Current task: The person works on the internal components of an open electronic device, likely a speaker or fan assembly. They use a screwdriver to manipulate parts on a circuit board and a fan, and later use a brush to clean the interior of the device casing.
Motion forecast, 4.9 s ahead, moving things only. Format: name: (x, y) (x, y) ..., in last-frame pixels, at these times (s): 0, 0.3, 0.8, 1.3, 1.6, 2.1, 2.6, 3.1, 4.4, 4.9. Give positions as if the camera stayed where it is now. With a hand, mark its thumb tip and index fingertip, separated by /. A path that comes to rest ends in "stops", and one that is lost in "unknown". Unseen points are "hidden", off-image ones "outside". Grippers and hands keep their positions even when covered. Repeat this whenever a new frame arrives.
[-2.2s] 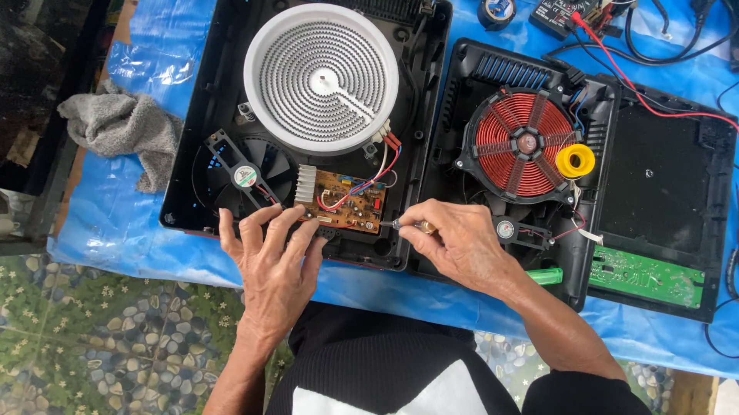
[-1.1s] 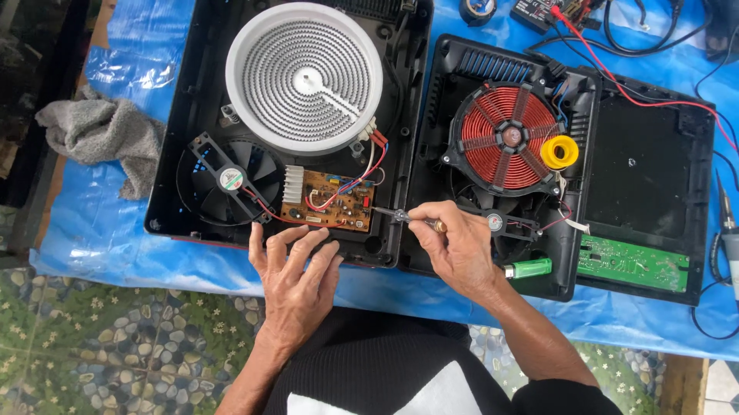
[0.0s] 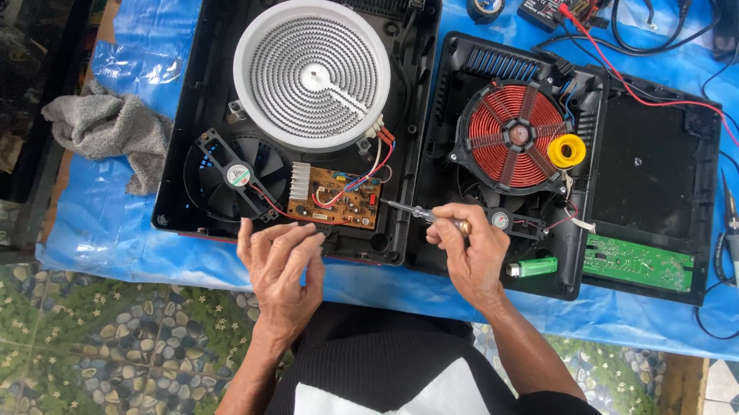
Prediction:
clear-handled tester screwdriver: (425, 214) (438, 218) (502, 244) (600, 264) (595, 262) (589, 266) (583, 264) (591, 263) hidden hidden
left hand: (317, 243)/(323, 236) (306, 241)/(311, 228) (281, 251)/(267, 231) (297, 249)/(253, 223) (302, 242)/(299, 223) (224, 268)/(215, 250) (222, 280)/(243, 256) (344, 219)/(341, 226) (357, 215)/(351, 220) (360, 211)/(354, 213)
right hand: (441, 218)/(438, 214) (459, 223)/(458, 217) (516, 259)/(520, 258) (637, 281)/(629, 277) (642, 277)/(627, 275) (627, 273)/(618, 274) (622, 269)/(612, 267) (624, 259)/(614, 262) unknown

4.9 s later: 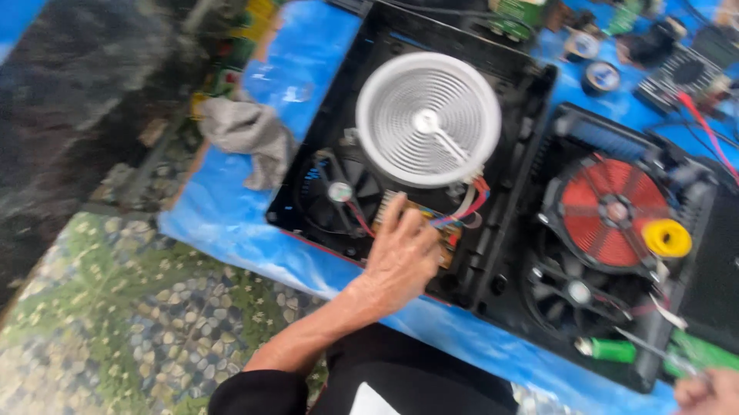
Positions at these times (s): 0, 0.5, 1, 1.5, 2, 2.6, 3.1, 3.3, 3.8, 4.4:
clear-handled tester screwdriver: hidden (670, 360) (680, 346) (682, 330) (680, 342) (673, 367) (668, 365) (665, 360) (671, 361) (714, 368)
left hand: (437, 250)/(431, 250) (424, 248)/(417, 260) (425, 255)/(421, 257) (420, 257)/(418, 256) (424, 257)/(418, 255) (421, 262)/(419, 256) (418, 259)/(417, 254) (416, 261)/(412, 256) (399, 240)/(404, 247) (421, 293)/(415, 283)

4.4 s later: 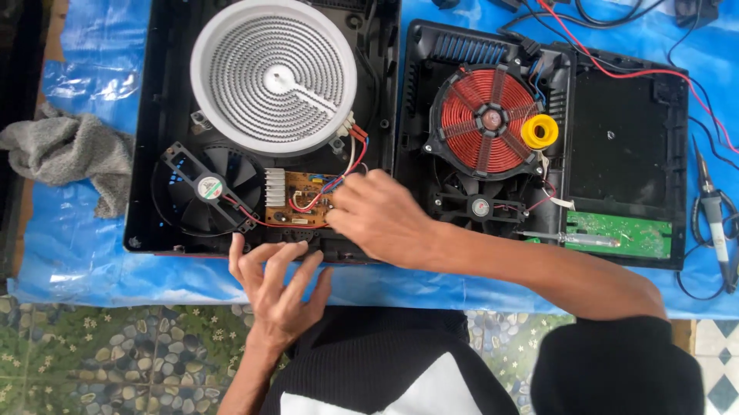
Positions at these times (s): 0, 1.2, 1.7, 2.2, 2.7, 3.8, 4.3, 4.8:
red fan wire with white connector: (261, 222) (261, 222) (261, 211) (234, 212) (201, 215) (218, 222) (252, 224) (256, 238)
left hand: (329, 264)/(320, 256) (321, 259)/(316, 256) (322, 259)/(315, 255) (278, 263)/(260, 249) (185, 255)/(180, 250) (271, 237)/(253, 219) (232, 237)/(232, 237) (238, 258)/(237, 257)
right hand: (335, 219)/(345, 221) (327, 217)/(334, 217) (318, 203)/(325, 196) (254, 180)/(265, 177) (243, 173)/(249, 179) (276, 244)/(283, 232) (559, 167)/(565, 147) (570, 244)/(580, 226)

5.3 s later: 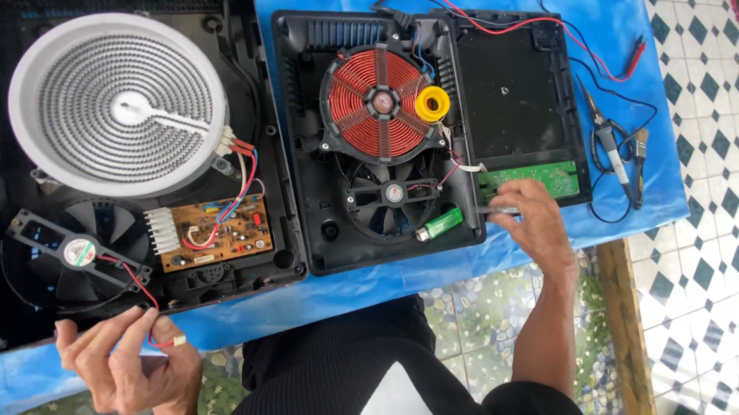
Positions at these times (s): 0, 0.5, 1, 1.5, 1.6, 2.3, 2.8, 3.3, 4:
clear-handled tester screwdriver: (492, 210) (424, 144) outside outside outside outside outside outside outside
red fan wire with white connector: (149, 297) (152, 288) (149, 289) (146, 286) stops
left hand: (146, 317)/(155, 316) (169, 316)/(172, 304) (175, 310)/(179, 301) (175, 306)/(179, 298) stops
right hand: (490, 216)/(492, 205) (466, 159)/(463, 130) (47, 202)/(37, 191) outside outside outside outside outside outside

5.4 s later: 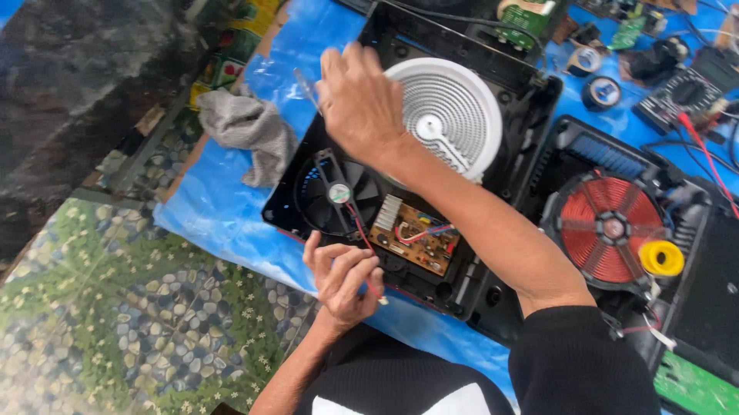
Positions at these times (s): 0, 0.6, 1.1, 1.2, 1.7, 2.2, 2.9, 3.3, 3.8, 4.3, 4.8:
clear-handled tester screwdriver: (307, 90) (304, 110) (310, 65) (328, 86) (328, 107) (323, 118) (322, 124) (325, 123) (314, 122) (312, 124) (309, 120)
red fan wire with white connector: (366, 240) (363, 238) (366, 243) (382, 250) stops
left hand: (379, 271)/(378, 264) (377, 270)/(377, 265) (384, 272)/(381, 263) (384, 287)/(381, 263) (320, 143)/(325, 129) (325, 137)/(330, 136) (313, 133)/(321, 142) (322, 135)/(321, 144) (320, 134)/(314, 148) (321, 129)/(315, 136) (317, 130)/(316, 125)
right hand: (308, 83)/(321, 85) (306, 70)/(295, 71) (310, 49)/(296, 36) (328, 80)/(321, 66) (328, 117)/(324, 99) (323, 128)/(322, 111) (317, 131)/(318, 114) (308, 124)/(320, 102) (298, 127)/(298, 114) (306, 124)/(291, 106) (306, 113)/(299, 109)

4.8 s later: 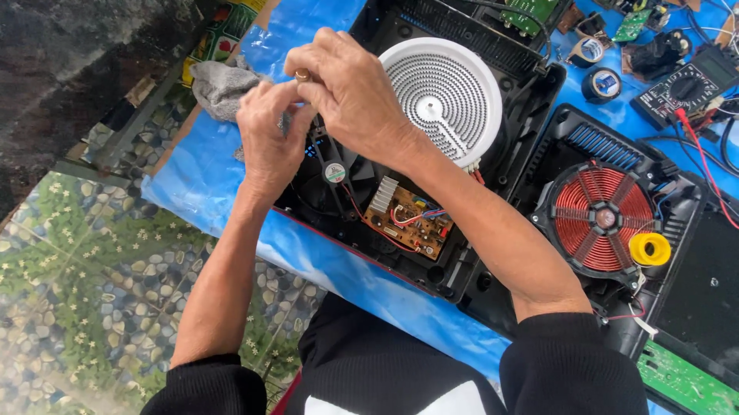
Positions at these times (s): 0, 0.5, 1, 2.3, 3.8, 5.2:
left hand: (313, 102)/(312, 96) (316, 102)/(312, 106) (308, 104)/(309, 105) (317, 99)/(309, 108) (304, 110)/(316, 113) (317, 109)/(313, 116)
right hand: (302, 81)/(295, 77) (311, 86)/(285, 51) (298, 84)/(279, 73) (304, 91)/(309, 81) (300, 87)/(302, 79) (313, 90)/(298, 81)

